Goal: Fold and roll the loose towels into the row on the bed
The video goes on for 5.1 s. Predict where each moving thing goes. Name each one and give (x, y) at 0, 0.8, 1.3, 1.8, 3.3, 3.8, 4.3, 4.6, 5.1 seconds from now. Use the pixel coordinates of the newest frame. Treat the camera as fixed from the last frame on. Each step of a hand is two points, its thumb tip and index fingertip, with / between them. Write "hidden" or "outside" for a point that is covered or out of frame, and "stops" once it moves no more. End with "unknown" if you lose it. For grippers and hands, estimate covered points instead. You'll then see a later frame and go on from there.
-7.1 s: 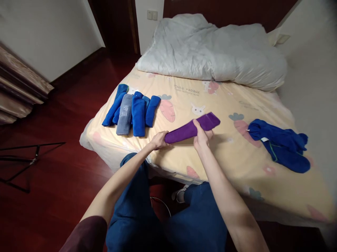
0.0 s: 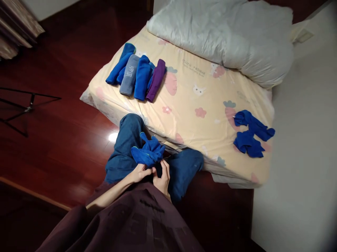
blue towel with green trim: (148, 151) (145, 160) (154, 164) (155, 161) (146, 151) (112, 144) (150, 141) (191, 106) (244, 116)
left hand: (155, 169)/(158, 163) (148, 170)/(144, 164) (140, 178)/(154, 166) (144, 171)/(150, 168) (123, 121)/(124, 121) unknown
right hand: (155, 168)/(158, 160) (153, 180)/(157, 186) (140, 177)/(142, 176) (156, 174)/(158, 181) (163, 173)/(167, 182) (160, 187)/(156, 187) (243, 151)/(233, 150) (336, 126)/(323, 126) outside

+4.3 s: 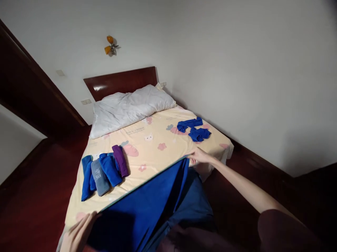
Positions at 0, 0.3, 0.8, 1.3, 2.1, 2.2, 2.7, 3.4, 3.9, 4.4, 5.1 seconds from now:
blue towel with green trim: (145, 209) (146, 166) (164, 151) (166, 173) (156, 145) (157, 150) (163, 157) stops
left hand: (90, 224)/(96, 218) (104, 173)/(107, 171) (113, 165)/(113, 166) (113, 161)/(112, 162) (124, 173)/(127, 169) (130, 179)/(132, 176) (138, 190)/(140, 187) (132, 171)/(132, 165) (149, 157)/(146, 153) (140, 153)/(135, 151) (138, 151)/(132, 150)
right hand: (185, 158)/(185, 159) (189, 125)/(189, 126) (216, 130)/(215, 129) (206, 128)/(208, 128) (192, 140)/(189, 139) (193, 146)/(190, 146) (201, 156)/(197, 156) (197, 140)/(195, 138) (170, 148)/(167, 144) (174, 138)/(175, 134) (175, 136)/(177, 133)

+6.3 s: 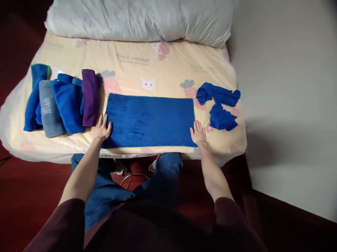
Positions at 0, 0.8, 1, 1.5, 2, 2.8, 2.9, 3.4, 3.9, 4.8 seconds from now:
left hand: (112, 123)/(107, 114) (136, 136)/(135, 126) (116, 135)/(111, 126) (113, 138)/(108, 128) (124, 186)/(131, 178) (126, 162)/(131, 160) (131, 146)/(135, 144) (149, 101)/(152, 100) (155, 96)/(155, 95) outside
right hand: (191, 127)/(195, 121) (166, 133)/(169, 125) (188, 134)/(191, 127) (188, 135)/(191, 128) (151, 177)/(148, 170) (151, 151)/(149, 150) (151, 150)/(149, 148) (150, 146)/(149, 144) unknown

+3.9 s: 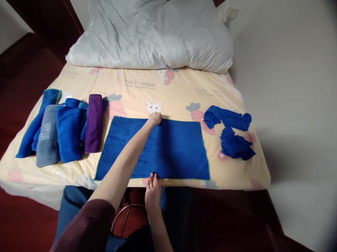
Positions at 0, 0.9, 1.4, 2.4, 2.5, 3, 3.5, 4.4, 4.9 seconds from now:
blue towel with green trim: (155, 148) (166, 171) (109, 219) (146, 167) (151, 140) (147, 146) (144, 155) (144, 160) (146, 158)
left hand: (161, 120)/(161, 119) outside/(55, 41) unknown

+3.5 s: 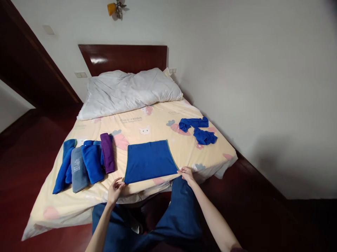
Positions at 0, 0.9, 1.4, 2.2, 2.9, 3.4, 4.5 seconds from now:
left hand: (125, 182)/(122, 178) (128, 180)/(126, 180) (130, 153)/(130, 153) (130, 153)/(129, 154) (129, 148)/(127, 144) (128, 180)/(126, 179) (127, 187)/(125, 189)
right hand: (176, 170)/(182, 171) (176, 168)/(179, 169) (168, 149)/(169, 149) (166, 142)/(167, 145) (166, 140)/(166, 140) (172, 166)/(174, 166) (177, 172)/(178, 169)

